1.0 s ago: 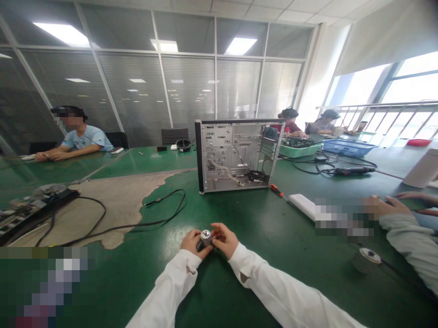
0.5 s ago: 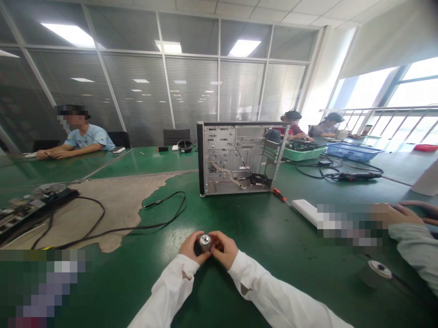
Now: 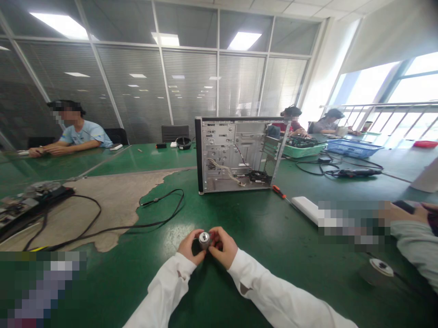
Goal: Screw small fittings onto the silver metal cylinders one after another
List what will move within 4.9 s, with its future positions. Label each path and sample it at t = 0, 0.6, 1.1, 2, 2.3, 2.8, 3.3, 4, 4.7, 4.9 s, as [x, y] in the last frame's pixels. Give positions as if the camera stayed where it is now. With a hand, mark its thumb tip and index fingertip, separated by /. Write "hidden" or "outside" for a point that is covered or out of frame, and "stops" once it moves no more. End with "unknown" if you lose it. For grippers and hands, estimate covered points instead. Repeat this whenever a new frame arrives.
small metal fitting: hidden [204, 236] [213, 224] [218, 224] [218, 224] [217, 226] [215, 229] [213, 242] stops
right hand: [212, 249]/[209, 234] [208, 238]/[200, 236] [214, 224]/[215, 223] [221, 226]/[219, 222] [221, 227]/[219, 222] [219, 228]/[218, 224] [219, 229]/[217, 226] [220, 245]/[216, 238] [223, 242]/[217, 240] [223, 242]/[218, 240]

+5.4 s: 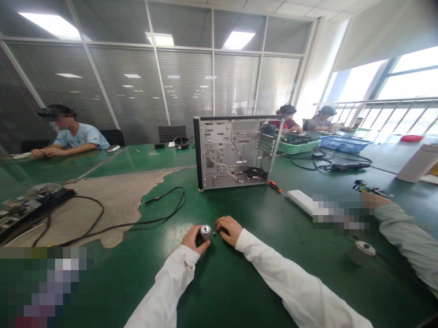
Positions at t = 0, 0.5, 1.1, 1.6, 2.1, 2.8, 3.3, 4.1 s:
silver metal cylinder: [205, 233] [205, 232] [206, 233] [206, 233] [206, 233] [206, 233] [206, 233] [211, 241]
left hand: [207, 242]/[206, 228] [209, 242]/[207, 230] [209, 243]/[207, 231] [208, 242]/[207, 230] [209, 242]/[207, 230] [208, 242]/[207, 230] [208, 242]/[206, 230] [205, 251]/[212, 238]
right hand: [223, 233]/[218, 232] [222, 231]/[218, 232] [223, 232]/[218, 232] [223, 233]/[218, 232] [223, 232]/[218, 232] [223, 232]/[218, 232] [223, 231]/[218, 232] [210, 250]/[204, 233]

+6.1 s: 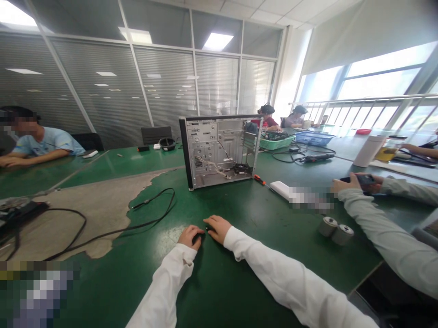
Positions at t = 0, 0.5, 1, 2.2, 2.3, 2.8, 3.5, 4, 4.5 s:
silver metal cylinder: [328, 226] [328, 226] [328, 226] [328, 226] [328, 226] [328, 226] [327, 225] [306, 214] [207, 229]
small metal fitting: [206, 229] [267, 227] [340, 225] [345, 226] [344, 227] [343, 227] hidden hidden hidden
left hand: [199, 238]/[204, 233] [199, 237]/[204, 233] [199, 237]/[204, 233] [200, 237]/[204, 233] [200, 237]/[204, 233] [200, 237]/[204, 233] [199, 238]/[204, 234] [199, 239]/[204, 235] [196, 242]/[200, 223]
right hand: [212, 233]/[205, 223] [229, 240]/[223, 241] [338, 231]/[336, 225] [349, 227]/[349, 224] [348, 228]/[349, 224] [346, 229]/[348, 227] [324, 226]/[330, 219] [300, 218]/[306, 208] [209, 236]/[206, 221]

